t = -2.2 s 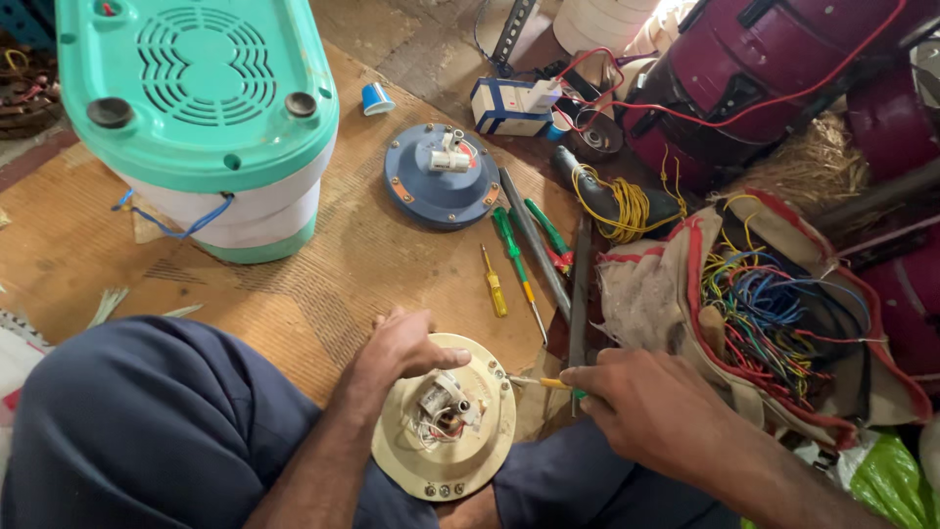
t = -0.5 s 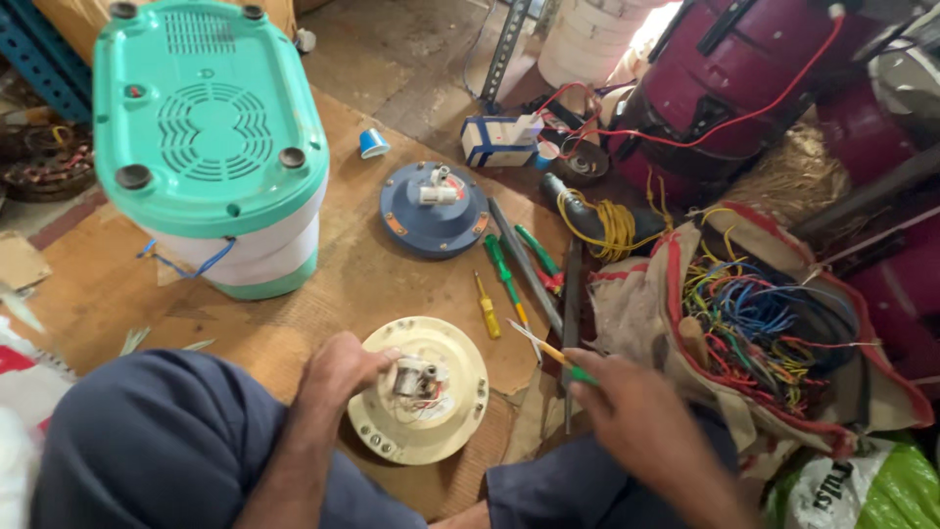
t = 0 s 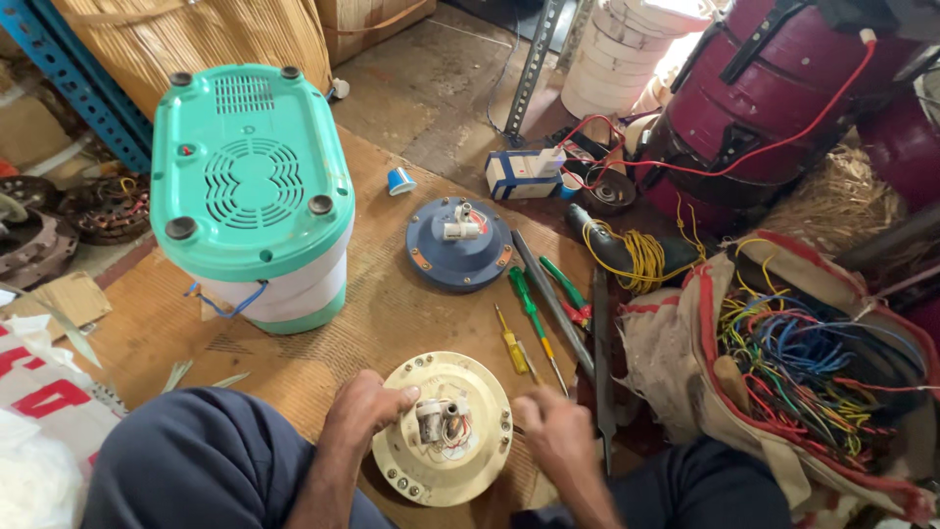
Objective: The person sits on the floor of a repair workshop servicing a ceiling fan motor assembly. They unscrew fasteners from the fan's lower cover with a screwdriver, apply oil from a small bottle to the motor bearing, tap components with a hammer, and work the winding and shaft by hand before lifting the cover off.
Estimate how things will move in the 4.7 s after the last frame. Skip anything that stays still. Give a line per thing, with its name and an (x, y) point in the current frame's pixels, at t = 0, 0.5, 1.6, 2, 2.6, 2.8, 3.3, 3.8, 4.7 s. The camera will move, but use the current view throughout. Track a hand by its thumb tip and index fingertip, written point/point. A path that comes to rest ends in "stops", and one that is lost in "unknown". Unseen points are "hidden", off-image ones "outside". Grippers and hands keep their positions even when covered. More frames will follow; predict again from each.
cream ceiling fan motor: (442, 428) (446, 400) (441, 392) stops
green-handled screwdriver with yellow-sleeved shaft: (539, 384) (567, 390) stops
left hand: (414, 395)/(391, 404) (417, 377)/(401, 385) (406, 378)/(378, 374) (459, 376)/(452, 359) (449, 388)/(446, 366) (452, 380)/(446, 362) (438, 376)/(441, 366) (446, 370)/(442, 365) (446, 364)/(442, 358)
right hand: (523, 399)/(525, 397) (483, 386)/(497, 387) (485, 381)/(502, 363) (578, 353)/(576, 342) (509, 361)/(507, 346) (451, 367)/(457, 361) (443, 377)/(455, 377) (449, 366)/(455, 366) (451, 363)/(462, 358)

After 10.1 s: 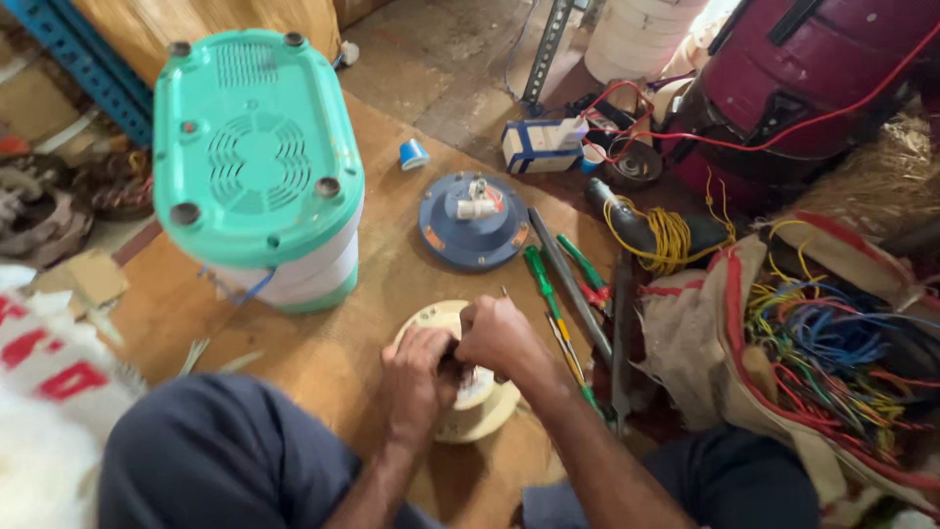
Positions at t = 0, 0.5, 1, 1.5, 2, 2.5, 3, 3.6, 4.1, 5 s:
cream ceiling fan motor: (454, 372) (457, 369) (456, 370) (459, 368) (451, 369) (489, 347) (478, 332) (485, 342) (485, 342) (481, 351)
left hand: (460, 361)/(453, 345) (462, 359)/(455, 349) (458, 354)/(453, 346) (458, 352)/(454, 341) (456, 361)/(448, 349) (492, 360)/(486, 341) (504, 338)/(500, 315) (496, 317)/(489, 302) (497, 317)/(488, 303) (498, 328)/(492, 312)
right hand: (467, 346)/(469, 343) (463, 354)/(472, 349) (463, 349)/(469, 346) (465, 350)/(474, 348) (494, 380)/(505, 372) (527, 309)/(514, 305) (547, 407)/(539, 402) (565, 414)/(552, 404) (555, 412)/(545, 404) (576, 346)/(528, 334)

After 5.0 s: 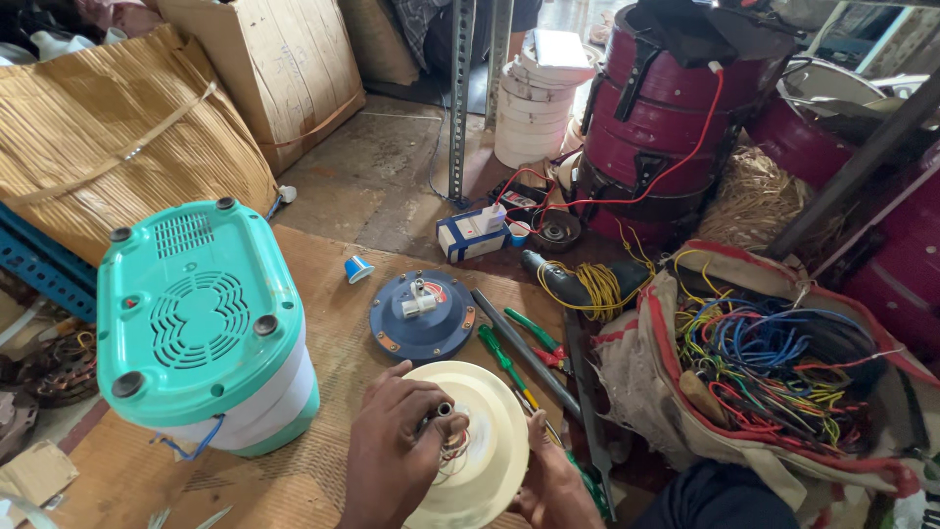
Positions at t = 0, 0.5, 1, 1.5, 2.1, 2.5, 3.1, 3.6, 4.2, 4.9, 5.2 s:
cream ceiling fan motor: (448, 444) (449, 457) (448, 455) (467, 465) (445, 435) (434, 420) (446, 434) (443, 436) stops
left hand: (454, 417)/(444, 403) (457, 431)/(448, 418) (456, 433)/(445, 420) (471, 449)/(461, 431) (448, 408)/(447, 393) (430, 395)/(430, 376) (446, 407)/(439, 392) (445, 410)/(437, 394) (441, 412)/(435, 396) stops
right hand: (540, 413)/(496, 412) (542, 421)/(492, 424) (538, 423)/(484, 431) (531, 444)/(530, 416) (517, 413)/(508, 405) (608, 428)/(584, 418) (565, 448)/(546, 451) (561, 448)/(542, 454) (560, 442)/(539, 452) (552, 439)/(529, 453) (550, 438)/(527, 452)

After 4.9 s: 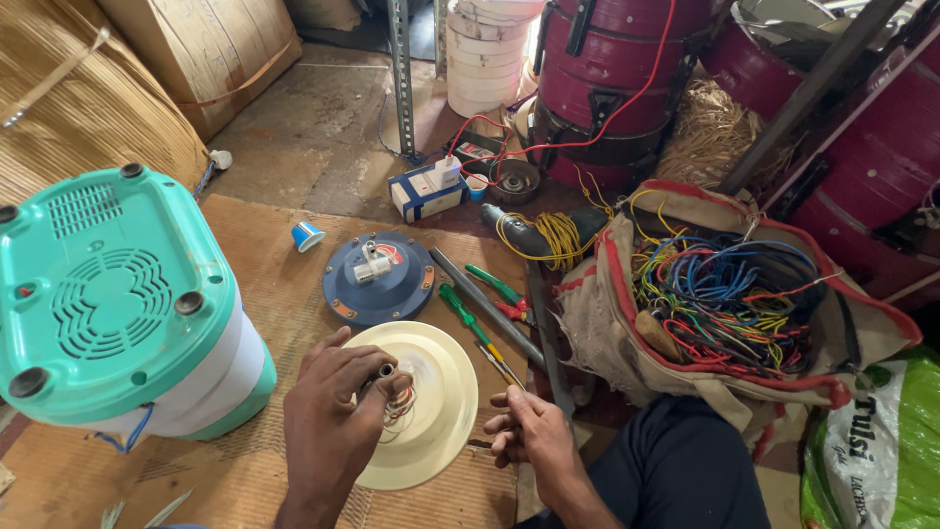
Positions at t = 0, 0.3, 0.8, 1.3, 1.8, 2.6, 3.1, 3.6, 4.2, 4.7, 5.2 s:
cream ceiling fan motor: (399, 404) (399, 404) (398, 411) (401, 422) (393, 426) (408, 451) (400, 436) stops
hammer with grey metal handle: (492, 312) (492, 312) (492, 312) (492, 312) (492, 312) (492, 312) (477, 301) (591, 304) (646, 350) (571, 459) (561, 426)
left hand: (396, 378)/(388, 362) (399, 379)/(388, 364) (397, 388)/(387, 370) (399, 401)/(390, 383) (391, 413)/(385, 394) (402, 439)/(399, 421) (392, 427)/(391, 409) stops
right hand: (516, 390)/(495, 405) (515, 389)/(494, 405) (505, 382)/(478, 396) (492, 360)/(435, 360) (447, 422)/(452, 385) (504, 361)/(507, 346) (501, 329)/(506, 308) (560, 324)/(571, 308) (595, 353)/(600, 340) (600, 447)/(573, 423) (593, 472)/(569, 433)

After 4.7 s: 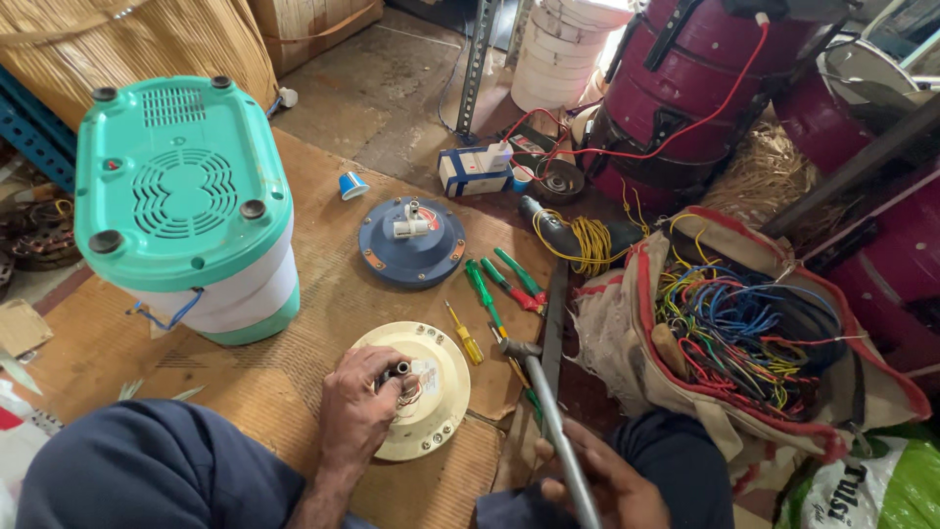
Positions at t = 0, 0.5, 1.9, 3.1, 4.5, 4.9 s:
hammer with grey metal handle: (562, 448) (559, 416) (466, 427) (467, 412) (531, 323) (532, 313)
right hand: (589, 448)/(567, 422) (576, 471)/(560, 431) (497, 494)/(481, 418) (496, 485)/(487, 417) (530, 354)/(528, 301) (526, 345)/(528, 308)

